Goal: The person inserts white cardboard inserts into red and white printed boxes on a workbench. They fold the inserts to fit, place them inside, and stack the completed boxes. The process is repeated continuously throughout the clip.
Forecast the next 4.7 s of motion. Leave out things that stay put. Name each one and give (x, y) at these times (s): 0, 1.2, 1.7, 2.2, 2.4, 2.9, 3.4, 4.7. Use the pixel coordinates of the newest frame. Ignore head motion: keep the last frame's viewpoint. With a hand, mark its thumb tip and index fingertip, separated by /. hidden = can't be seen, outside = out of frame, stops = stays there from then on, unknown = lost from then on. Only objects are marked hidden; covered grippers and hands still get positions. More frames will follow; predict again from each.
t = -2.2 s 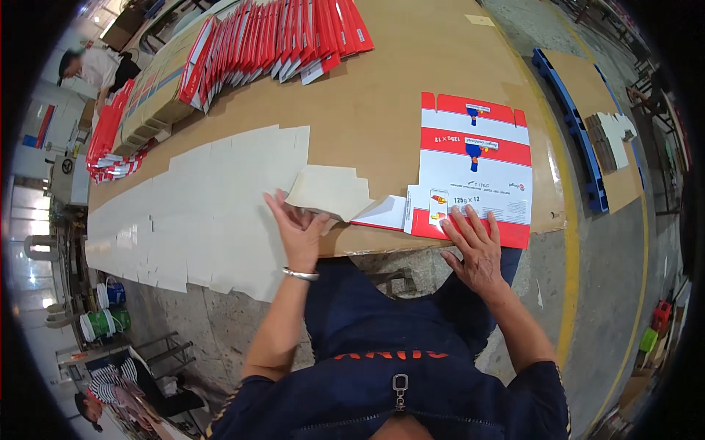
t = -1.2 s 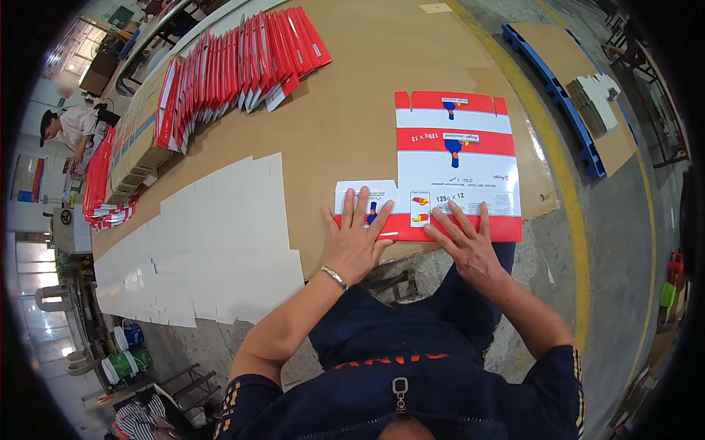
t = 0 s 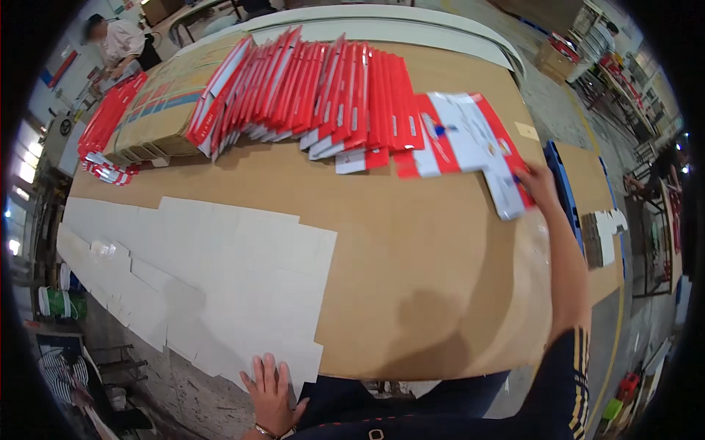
red and white cardboard box blank: (468, 143) (425, 116) stops
red and white cardboard box blank: (270, 295) (452, 343) (462, 312) (501, 341) (514, 353) (480, 320) (499, 315) (483, 316)
left hand: (305, 399)/(286, 366) (345, 363)/(355, 354) (417, 360)/(423, 348) (444, 397)/(467, 359) (443, 403)/(466, 359) (348, 366)/(373, 360) (389, 334)/(395, 311) (389, 346)/(414, 323)
right hand: (518, 174)/(519, 168) (511, 386)/(513, 381) (493, 369)/(524, 353) (473, 378)/(465, 379) (505, 377)/(513, 363) (515, 352)/(514, 334) (511, 358)/(517, 337) (472, 367)/(456, 351)

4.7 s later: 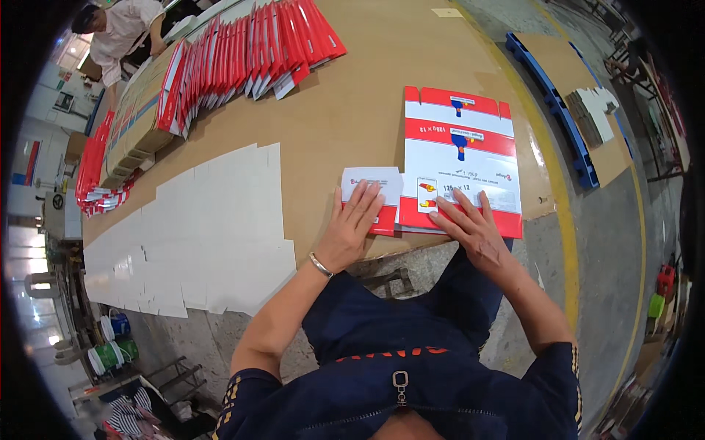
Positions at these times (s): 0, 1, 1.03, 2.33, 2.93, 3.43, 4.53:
red and white cardboard box blank: (452, 176) (457, 179) (463, 181) (340, 31) stops
red and white cardboard box blank: (237, 228) (237, 228) (237, 228) (256, 212) (424, 196) (432, 179) (427, 179)
left hand: (367, 229)/(376, 193) (409, 171)/(378, 134) (416, 187)/(387, 150) (296, 300)/(271, 268) (356, 240)/(353, 227) (432, 229)/(431, 201) (340, 249)/(343, 234)
right hand: (463, 233)/(433, 215) (443, 287)/(442, 255) (445, 286)/(443, 258) (337, 258)/(320, 251) (515, 248)/(520, 232) (526, 225)/(536, 221) (506, 205)/(492, 180)

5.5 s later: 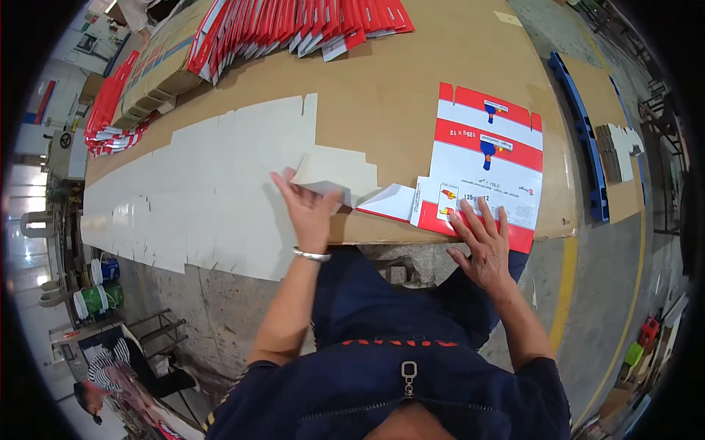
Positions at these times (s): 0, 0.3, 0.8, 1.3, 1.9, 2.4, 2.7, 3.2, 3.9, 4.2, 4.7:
red and white cardboard box blank: (468, 178) (478, 180) (476, 180) (477, 180) (471, 156) (406, 12) (402, 7) stops
red and white cardboard box blank: (248, 181) (248, 181) (248, 181) (248, 181) (248, 181) (248, 181) (262, 176) (408, 187) (453, 181) (478, 182) (492, 193)
left hand: (332, 187)/(286, 166) (375, 193)/(369, 157) (408, 224)/(411, 186) (411, 224)/(408, 178) (443, 287)/(443, 219) (302, 292)/(283, 254) (279, 282)/(281, 249) (318, 269)/(324, 241) (405, 250)/(412, 237) (442, 248)/(457, 214) (459, 283)/(471, 226)
right hand: (451, 252)/(453, 214) (482, 241)/(457, 215) (467, 244)/(449, 216) (471, 255)/(454, 223) (506, 251)/(507, 242) (413, 16)/(416, 14) (358, 133)/(348, 89) (493, 253)/(486, 246) (500, 255)/(529, 234) (454, 265)/(458, 252) (508, 234)/(513, 213)

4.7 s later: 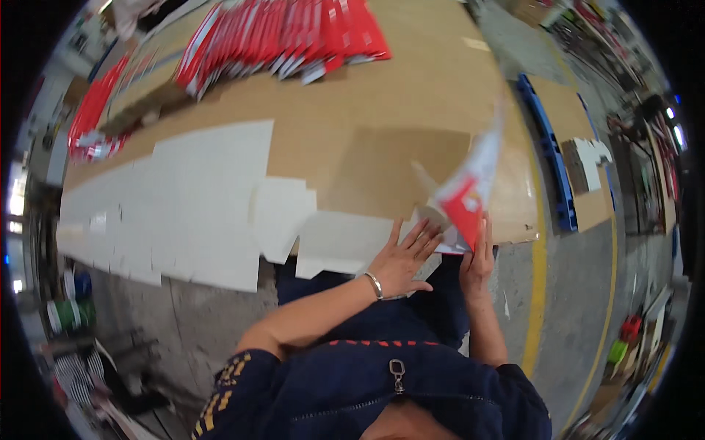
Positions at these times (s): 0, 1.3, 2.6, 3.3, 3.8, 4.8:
red and white cardboard box blank: (457, 203) (431, 197) (435, 194) (460, 202) (420, 49) (386, 37)
red and white cardboard box blank: (215, 198) (215, 198) (215, 198) (215, 198) (215, 198) (378, 203)
left hand: (430, 289)/(438, 234) (289, 243)/(283, 198) (372, 238)/(376, 201) (423, 267)/(409, 216) (272, 283)/(249, 251) (307, 271)/(308, 248)
right hand: (474, 240)/(477, 220) (419, 267)/(416, 234) (434, 257)/(411, 232) (431, 286)/(427, 276) (456, 63)/(457, 60) (467, 246)/(465, 239)

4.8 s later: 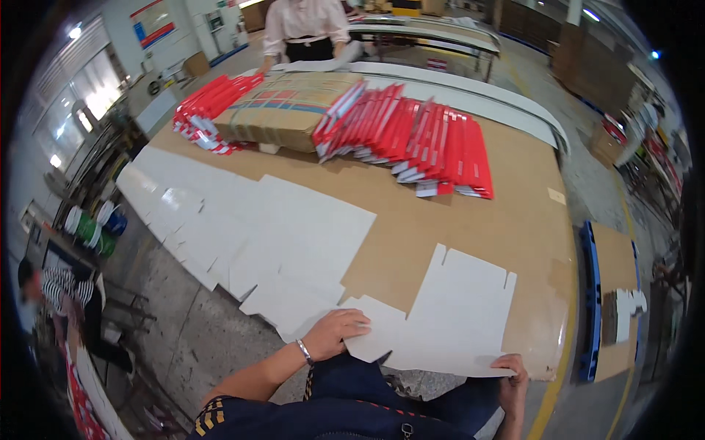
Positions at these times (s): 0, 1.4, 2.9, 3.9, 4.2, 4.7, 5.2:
red and white cardboard box blank: (441, 319) (490, 324) (477, 326) (482, 324) (479, 324) (482, 323) (519, 289)
left hand: (354, 350)/(365, 332) (437, 391)/(454, 359) (372, 304)/(348, 261) (423, 339)/(438, 312) (421, 340)/(437, 314) (453, 295)/(447, 266) (385, 344)/(386, 300)
right hand: (495, 373)/(496, 367) (481, 370)/(491, 355) (438, 375)/(447, 347) (460, 368)/(452, 343) (453, 372)/(450, 347) (443, 379)/(451, 357) (554, 346)/(557, 341)

